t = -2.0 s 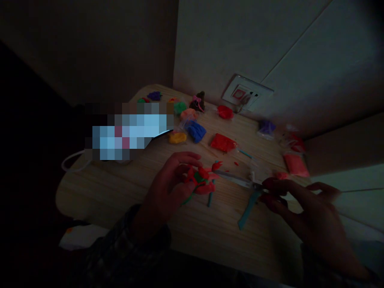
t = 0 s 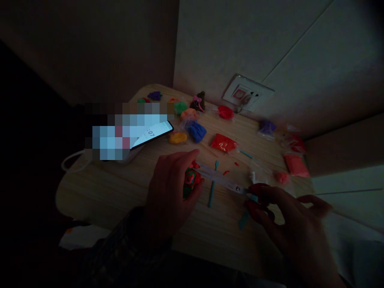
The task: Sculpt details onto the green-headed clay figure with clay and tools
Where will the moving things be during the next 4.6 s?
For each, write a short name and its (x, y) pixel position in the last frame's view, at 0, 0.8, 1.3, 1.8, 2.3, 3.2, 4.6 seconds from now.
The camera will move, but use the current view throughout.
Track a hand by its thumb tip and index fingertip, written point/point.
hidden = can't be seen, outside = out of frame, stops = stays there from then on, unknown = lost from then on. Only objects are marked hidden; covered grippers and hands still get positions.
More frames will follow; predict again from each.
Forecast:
green-headed clay figure: (191, 179) (191, 179) (188, 171) (198, 171) (205, 175) (193, 167) (200, 175)
red-handled scissors: (241, 191) (243, 190) (249, 177) (238, 173) (268, 189) stops
left hand: (198, 177)/(207, 151) (198, 177)/(206, 152) (198, 175)/(205, 152) (202, 180)/(213, 154) (207, 183)/(216, 159) (195, 177)/(192, 149) (200, 184)/(207, 158)
right hand: (253, 205)/(253, 192) (254, 205)/(254, 194) (254, 191)/(254, 185) (257, 180)/(249, 176) (212, 172)/(212, 175) (214, 170)/(205, 168) (208, 170)/(208, 170)

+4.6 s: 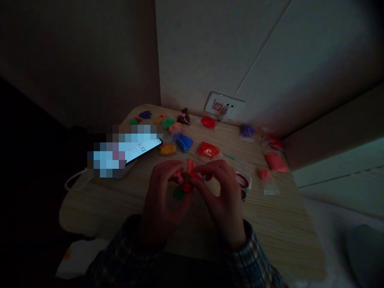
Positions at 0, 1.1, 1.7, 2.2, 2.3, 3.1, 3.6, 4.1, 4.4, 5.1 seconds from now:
green-headed clay figure: (185, 181) (181, 185) (189, 189) (201, 186) (213, 182) (195, 187) (190, 180) (189, 177) (191, 176) (200, 180)
left hand: (187, 188)/(187, 166) (167, 180)/(168, 164) (173, 177)/(186, 174) (175, 175)/(186, 172) (179, 177)/(185, 171) (179, 180)/(185, 178) (176, 179)/(181, 180) (174, 186)/(186, 172) (183, 188)/(193, 171) (193, 191)/(196, 174)
right hand: (192, 175)/(191, 175) (186, 188)/(185, 177) (195, 191)/(190, 181) (198, 185)/(197, 178) (212, 180)/(207, 173) (193, 188)/(194, 178) (190, 191)/(193, 176) (197, 184)/(193, 177) (201, 187)/(194, 175) (204, 186)/(202, 177)

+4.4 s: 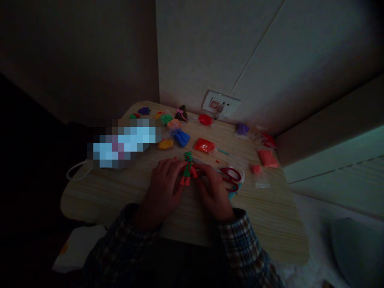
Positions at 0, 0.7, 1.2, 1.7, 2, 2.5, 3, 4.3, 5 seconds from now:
green-headed clay figure: (187, 169) (195, 171) (187, 173) (185, 173) (185, 171) (185, 173) (183, 173) (183, 172) (188, 175)
left hand: (180, 180)/(189, 164) (189, 181)/(191, 166) (189, 181)/(188, 170) (189, 182)/(186, 171) (188, 181)/(185, 171) (190, 185)/(186, 173) (189, 184)/(185, 174) (186, 180)/(179, 174) (190, 186)/(181, 179)
right hand: (197, 179)/(190, 168) (199, 176)/(196, 168) (204, 178)/(200, 168) (210, 185)/(195, 172) (207, 187)/(195, 170) (206, 187)/(193, 169) (207, 186)/(192, 170) (208, 184)/(191, 168) (213, 186)/(195, 174)

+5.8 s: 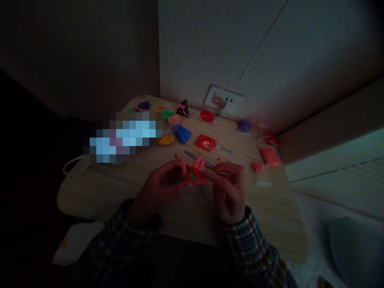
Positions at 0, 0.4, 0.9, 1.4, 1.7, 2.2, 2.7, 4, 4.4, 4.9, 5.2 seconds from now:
green-headed clay figure: (191, 174) (192, 174) (191, 178) (176, 176) (186, 191) (183, 188) (238, 134) (228, 131) (228, 132) (233, 127) (232, 129)
left hand: (192, 184)/(186, 174) (192, 185)/(185, 177) (194, 187)/(187, 175) (185, 182)/(183, 167) (183, 192)/(198, 187) (184, 188)/(191, 162) (203, 122)/(198, 97) (186, 112)/(187, 111) (189, 116)/(191, 115) (232, 154)/(230, 145) (230, 153)/(230, 143)
right hand: (218, 184)/(202, 169) (217, 183)/(197, 174) (217, 184)/(197, 174) (238, 173)/(229, 162) (236, 174)/(227, 164) (186, 189)/(183, 173) (232, 135)/(233, 133) (227, 132)/(228, 126) stops

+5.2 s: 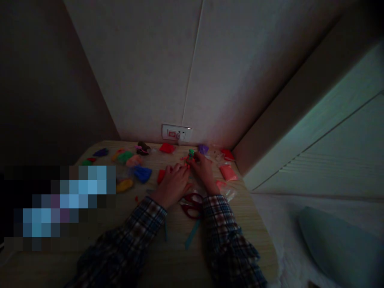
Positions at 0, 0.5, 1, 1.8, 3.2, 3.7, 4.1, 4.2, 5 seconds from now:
green-headed clay figure: (190, 158) (190, 157) (189, 157) (190, 158) (188, 159) (188, 158) (188, 158) (191, 158) (204, 159)
left hand: (192, 183)/(191, 172) (192, 181)/(189, 170) (189, 178)/(187, 169) (187, 179)/(188, 172) (144, 170)/(149, 165) (131, 178)/(139, 175) (133, 180)/(140, 178) (134, 181)/(141, 179) (142, 192)/(148, 189)

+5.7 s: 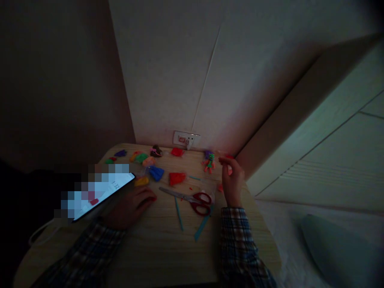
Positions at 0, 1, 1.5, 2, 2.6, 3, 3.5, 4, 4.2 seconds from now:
green-headed clay figure: (210, 163) (187, 145) (130, 137) (133, 144) stops
red-handled scissors: (189, 198) (189, 198) (189, 198) (189, 198) (189, 198) (189, 198) (190, 197) (200, 192) (201, 192)
left hand: (152, 200)/(157, 201) (151, 204)/(156, 206) (149, 207)/(156, 208) (151, 208)/(157, 209) (145, 208)/(155, 209) (143, 202)/(151, 205) (135, 201)/(146, 198) (147, 195)/(153, 194) (149, 195)/(153, 196)
right hand: (225, 164)/(218, 161) (186, 148)/(188, 149) (132, 138)/(135, 138) (135, 144)/(139, 145) (147, 138)/(148, 136) (202, 179)/(199, 177) (200, 206)/(198, 195) (214, 199)/(209, 190) (211, 200)/(206, 191)

